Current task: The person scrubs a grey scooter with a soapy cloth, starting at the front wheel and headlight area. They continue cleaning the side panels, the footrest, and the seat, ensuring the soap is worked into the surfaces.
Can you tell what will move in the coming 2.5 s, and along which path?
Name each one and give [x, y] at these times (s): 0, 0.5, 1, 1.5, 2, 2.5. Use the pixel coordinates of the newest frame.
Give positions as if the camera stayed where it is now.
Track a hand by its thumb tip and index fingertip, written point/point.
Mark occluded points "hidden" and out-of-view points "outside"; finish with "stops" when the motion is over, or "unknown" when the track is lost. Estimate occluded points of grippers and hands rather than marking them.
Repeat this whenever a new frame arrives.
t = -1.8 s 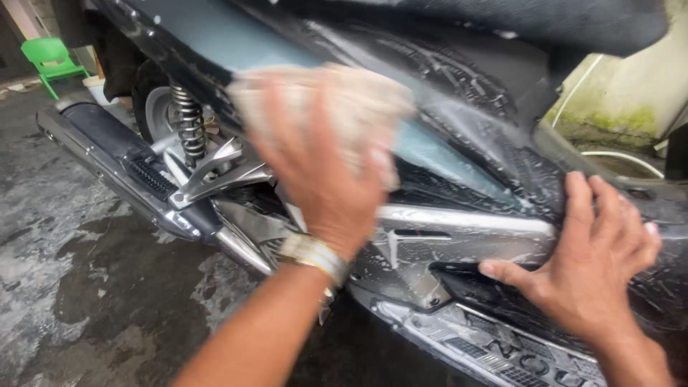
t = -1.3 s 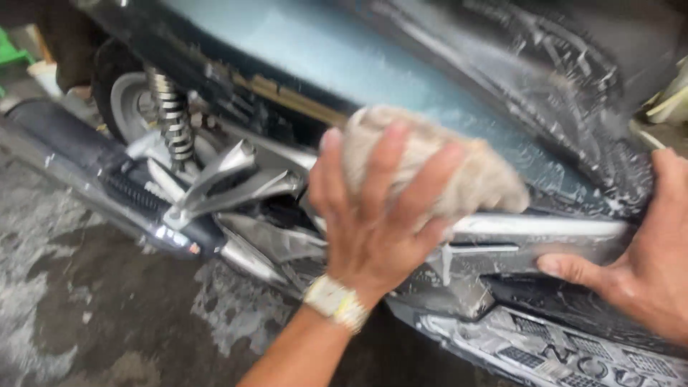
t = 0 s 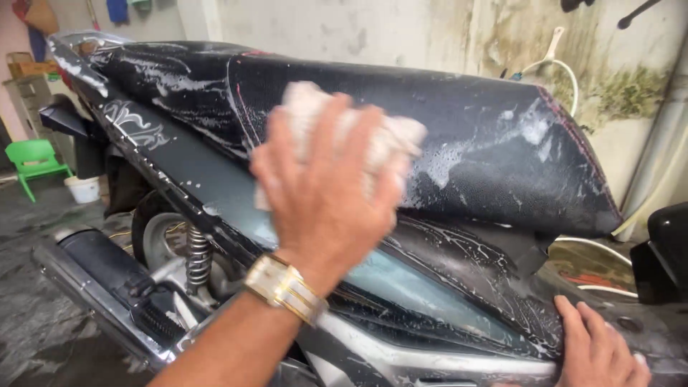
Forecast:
beige soapy cloth: [339, 145] [312, 148] [236, 86] [415, 135] [436, 155] [497, 152]
left hand: [393, 167]/[369, 115] [314, 141]/[307, 100] [271, 93]/[249, 63] [469, 147]/[459, 100] [429, 102]/[434, 25] [331, 137]/[314, 87]
right hand: [490, 371]/[567, 296] [559, 160]/[591, 149] [466, 112]/[490, 80] [516, 131]/[537, 75] [396, 213]/[438, 96] [475, 153]/[496, 104]

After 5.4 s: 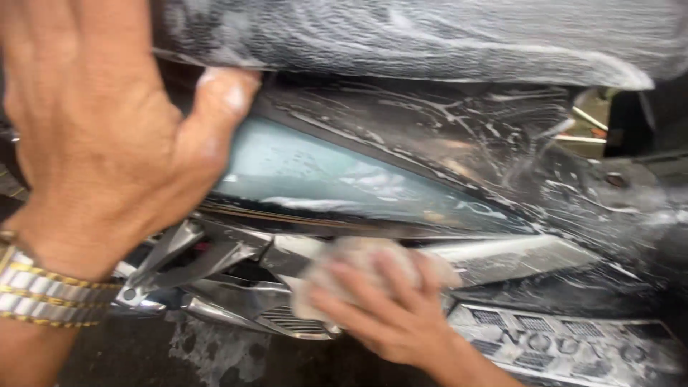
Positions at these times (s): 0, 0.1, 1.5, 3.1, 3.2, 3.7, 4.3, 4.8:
beige soapy cloth: [371, 279] [411, 281] [549, 194] [578, 205] [621, 220] [650, 273] [555, 199] [567, 233]
left hand: [228, 68]/outside [234, 66]/outside [280, 92]/[266, 98] [218, 92]/[218, 102] [223, 91]/[224, 100] [234, 94]/[215, 111] [311, 123]/outside [327, 147]/[242, 15]
right hand: [340, 322]/[316, 292] [381, 322]/[366, 290] [492, 212]/[557, 176] [542, 217]/[588, 194] [592, 214]/[626, 203] [638, 259]/outside [503, 217]/[556, 177] [508, 237]/[558, 218]

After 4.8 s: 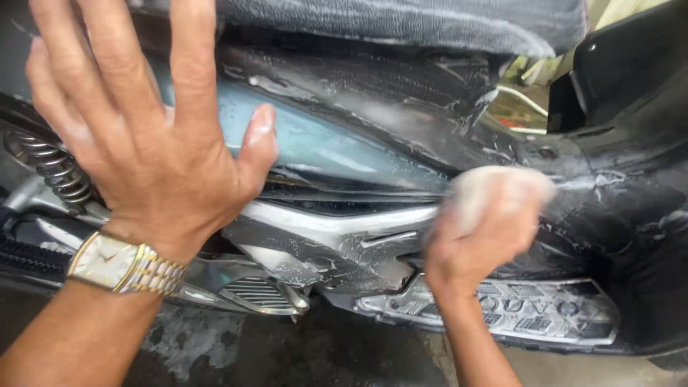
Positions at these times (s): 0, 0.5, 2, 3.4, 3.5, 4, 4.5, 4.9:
beige soapy cloth: [495, 201] [503, 239] [539, 189] [399, 198] [438, 221] [359, 266] [307, 245] [174, 233]
left hand: [264, 108]/outside [265, 138]/[242, 65] [334, 204]/[268, 142] [318, 198]/[273, 144] [317, 200]/[273, 145] [281, 186]/[278, 149] [178, 238]/[162, 186] [40, 298]/[80, 272]
right hand: [446, 206]/[487, 188] [487, 232]/[540, 235] [514, 183]/[557, 166] [369, 219]/[407, 173] [406, 223]/[463, 203] [336, 294]/[334, 256] [279, 282]/[281, 229] [159, 265]/[114, 225]

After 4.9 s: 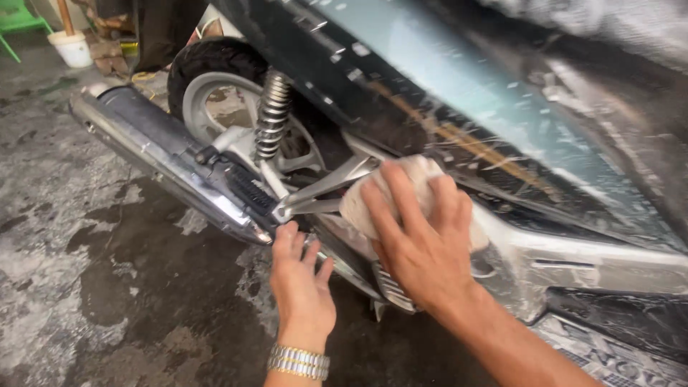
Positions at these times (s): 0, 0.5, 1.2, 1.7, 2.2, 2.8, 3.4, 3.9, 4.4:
beige soapy cloth: [406, 204] [351, 199] [350, 185] [420, 203] [443, 153] [437, 123] [444, 154] [421, 244] [386, 256]
left hand: [288, 226]/[292, 215] [249, 219]/[274, 221] [241, 210]/[290, 207] [288, 222]/[268, 212] [344, 220]/[313, 182] [373, 195]/[335, 160] [350, 186]/[341, 166] [344, 179]/[345, 184] [322, 233]/[309, 207]
right hand: [375, 228]/[368, 183] [319, 236]/[295, 202] [326, 225]/[314, 178] [371, 205]/[369, 174] [397, 175]/[346, 140] [406, 158]/[402, 93] [387, 181]/[363, 146] [388, 270]/[363, 237] [355, 293]/[349, 280]

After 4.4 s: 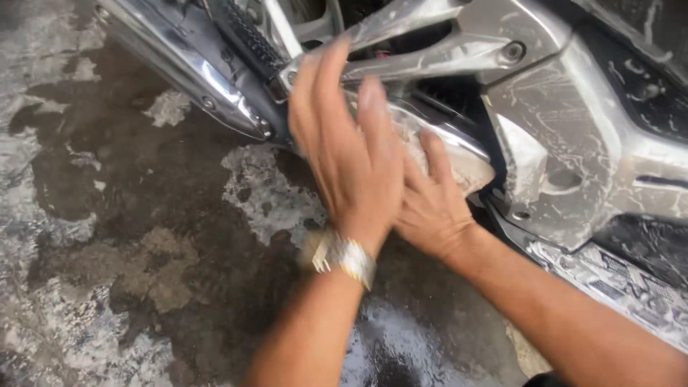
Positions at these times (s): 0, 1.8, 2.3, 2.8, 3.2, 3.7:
beige soapy cloth: [430, 156] [419, 161] [386, 179] [369, 206] [361, 143] [429, 206]
left hand: [377, 91]/[356, 48] [421, 138]/[375, 114] [360, 165]/[340, 155] [327, 194]/[354, 188] [347, 138]/[304, 131] [464, 191]/[426, 173]

